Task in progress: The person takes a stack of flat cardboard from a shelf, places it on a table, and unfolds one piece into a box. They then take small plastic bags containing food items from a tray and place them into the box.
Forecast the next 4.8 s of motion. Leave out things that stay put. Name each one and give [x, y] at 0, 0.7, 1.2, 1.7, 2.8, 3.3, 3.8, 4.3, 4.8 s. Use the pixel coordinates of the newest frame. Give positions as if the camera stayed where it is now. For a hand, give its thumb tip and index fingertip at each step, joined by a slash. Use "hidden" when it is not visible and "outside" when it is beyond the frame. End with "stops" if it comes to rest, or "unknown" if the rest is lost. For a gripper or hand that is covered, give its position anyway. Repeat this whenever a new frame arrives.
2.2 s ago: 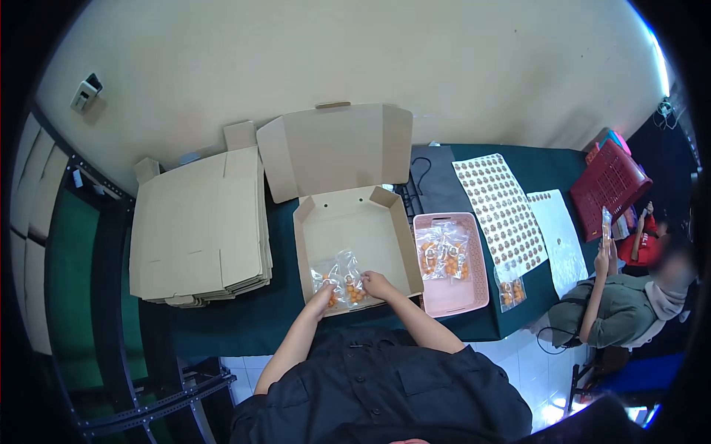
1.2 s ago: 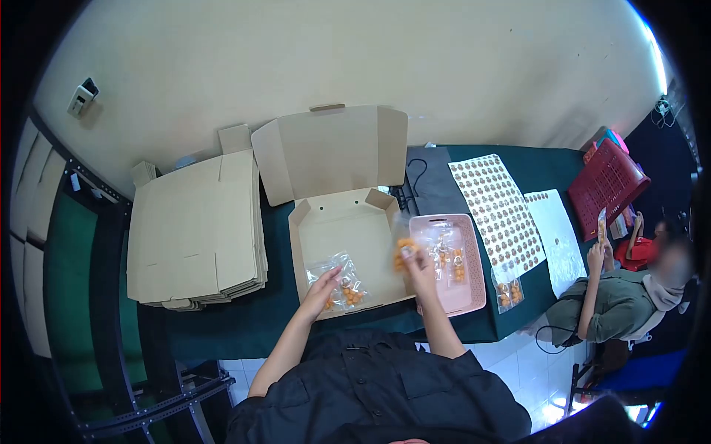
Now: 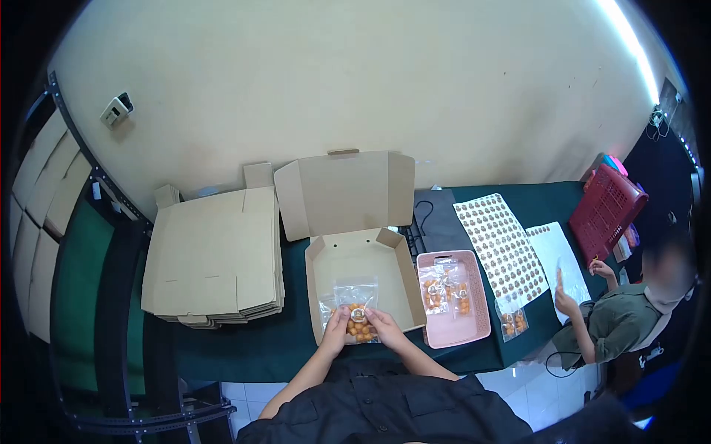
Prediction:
clear zip bag of orange snacks: [357, 312] [354, 317] [354, 314] [347, 317] [351, 319] [358, 332] [353, 329] [345, 330] [344, 325]
left hand: [349, 311]/[355, 311] [347, 314]/[348, 308] [342, 308]/[351, 308] [340, 313]/[345, 309] [352, 327]/[350, 315] [361, 338]/[357, 316] [332, 310]/[340, 306] [342, 320]/[350, 318] [317, 312]/[323, 298]
right hand: [368, 311]/[356, 313] [359, 316]/[350, 318] [361, 313]/[354, 313] [357, 315]/[348, 315] [362, 314]/[352, 318] [369, 309]/[366, 310] [367, 308]/[357, 304] [350, 315]/[355, 304] [358, 303]/[348, 299]

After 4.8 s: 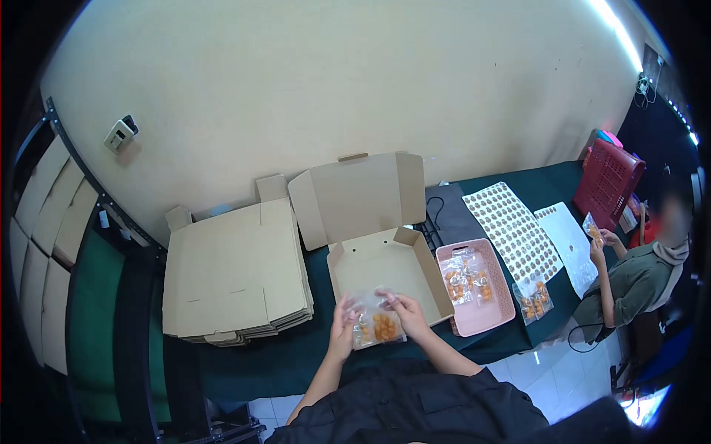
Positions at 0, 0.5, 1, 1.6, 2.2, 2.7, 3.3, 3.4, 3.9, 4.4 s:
clear zip bag of orange snacks: [379, 322] [377, 326] [378, 326] [362, 314] [375, 330] [377, 318] [379, 324] [379, 321] [372, 298] [370, 312]
left hand: [352, 312]/[354, 298] [371, 318]/[373, 311] [368, 322]/[372, 309] [354, 313]/[360, 309] [365, 317]/[362, 312] [360, 314]/[359, 300] [369, 320]/[370, 317] [365, 318]/[368, 314] [381, 324]/[368, 300] [367, 314]/[361, 301]
right hand: [390, 298]/[379, 296] [377, 310]/[381, 295] [388, 288]/[376, 290] [366, 313]/[358, 306] [376, 312]/[369, 314] [386, 305]/[379, 293] [383, 308]/[381, 308] [387, 305]/[383, 308] [395, 292]/[379, 285] [372, 310]/[368, 304]

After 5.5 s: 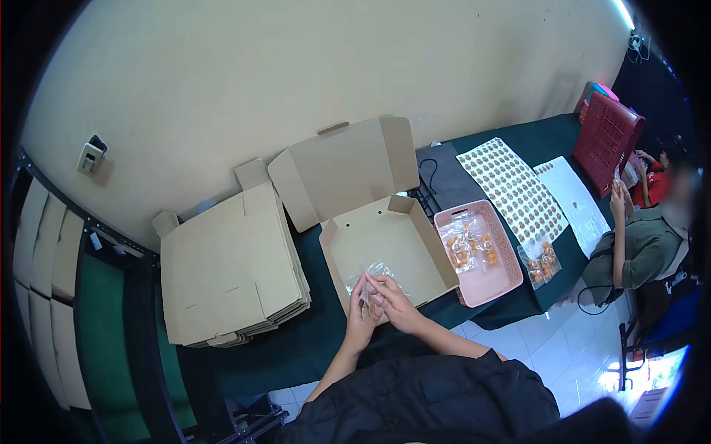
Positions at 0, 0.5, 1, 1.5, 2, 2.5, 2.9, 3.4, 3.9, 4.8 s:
clear zip bag of orange snacks: [368, 297] [378, 307] [368, 295] [372, 303] [380, 324] [367, 297] [370, 314] [355, 297] [371, 314] [377, 323]
left hand: [382, 307]/[367, 281] [365, 302]/[369, 293] [379, 304]/[362, 286] [365, 303]/[369, 295] [358, 303]/[361, 300] [371, 301]/[367, 287] [355, 303]/[366, 291] [372, 304]/[356, 284] [357, 310]/[365, 296] [369, 313]/[368, 304]
right hand: [375, 299]/[368, 279] [382, 294]/[374, 294] [392, 278]/[376, 268] [374, 296]/[368, 289] [380, 296]/[374, 301] [378, 297]/[376, 276] [385, 287]/[377, 287] [374, 295]/[365, 278] [380, 288]/[378, 289] [383, 299]/[378, 301]

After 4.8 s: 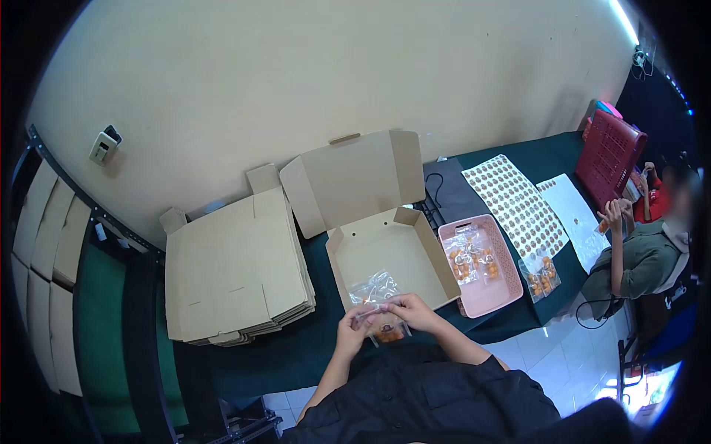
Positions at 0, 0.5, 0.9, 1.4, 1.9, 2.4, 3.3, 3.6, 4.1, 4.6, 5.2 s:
clear zip bag of orange snacks: [383, 324] [380, 314] [416, 286] [408, 285] stops
clear zip bag of orange snacks: [487, 260] [487, 260] [487, 260] [487, 260] [488, 259] [504, 242] [384, 295] [382, 296] [380, 294] [383, 296] [386, 300]
left hand: [373, 318]/[372, 310] [349, 305]/[357, 300] [376, 311]/[375, 301] [380, 317]/[378, 308] [382, 317]/[375, 303] [376, 305]/[369, 288] [380, 298]/[379, 296] [378, 297]/[376, 295] [374, 297]/[375, 293] [390, 308]/[378, 292] [392, 312]/[380, 292]
right hand: [387, 305]/[382, 307] [385, 312]/[380, 309] [418, 282]/[420, 278] [407, 302]/[410, 301] [486, 271]/[498, 262] [491, 252]/[500, 250] [393, 294]/[386, 293] stops

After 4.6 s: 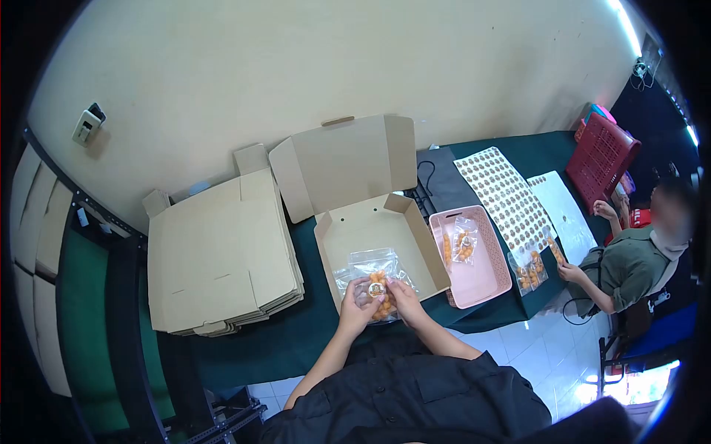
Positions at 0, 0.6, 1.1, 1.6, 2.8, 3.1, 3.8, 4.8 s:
clear zip bag of orange snacks: [377, 285] [379, 289] [378, 288] [380, 288] [380, 297] [381, 303] [368, 285] [364, 284]
right hand: [385, 283]/[377, 282] [386, 282]/[378, 283] [383, 285]/[379, 281] [383, 286]/[378, 282] [385, 281]/[380, 279] [384, 287]/[380, 288] [374, 291]/[372, 269] [392, 277]/[381, 259]

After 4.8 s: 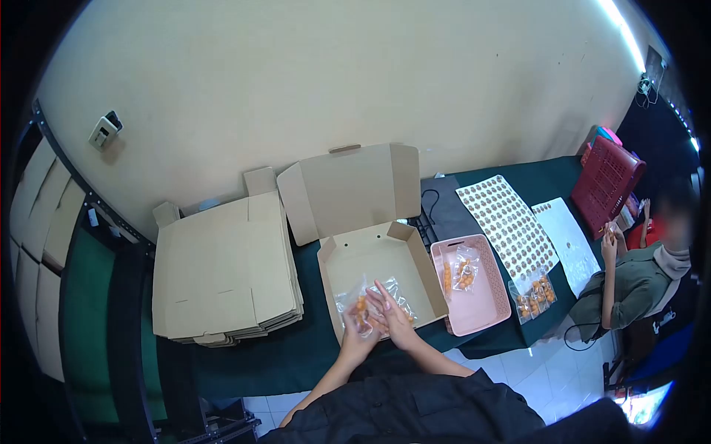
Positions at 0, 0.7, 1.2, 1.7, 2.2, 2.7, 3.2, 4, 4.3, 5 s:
clear zip bag of orange snacks: [360, 307] [365, 316] [365, 335] [358, 313] [368, 319] [368, 306] [356, 311] [369, 331] [381, 344] [418, 279]
left hand: [375, 326]/[359, 306] [369, 322]/[361, 305] [346, 316]/[358, 314] [369, 326]/[357, 300] [360, 319]/[362, 319] [349, 316]/[337, 298] [356, 316]/[353, 306] [361, 319]/[358, 320] [360, 321]/[365, 316] [371, 333]/[369, 323]
right hand: [387, 302]/[378, 285] [375, 309]/[367, 303] [374, 315]/[364, 314] [369, 319]/[365, 294] [370, 313]/[371, 313] [393, 291]/[379, 287] [372, 309]/[371, 295] [374, 317]/[369, 319] [390, 321]/[379, 322] [417, 291]/[425, 270]

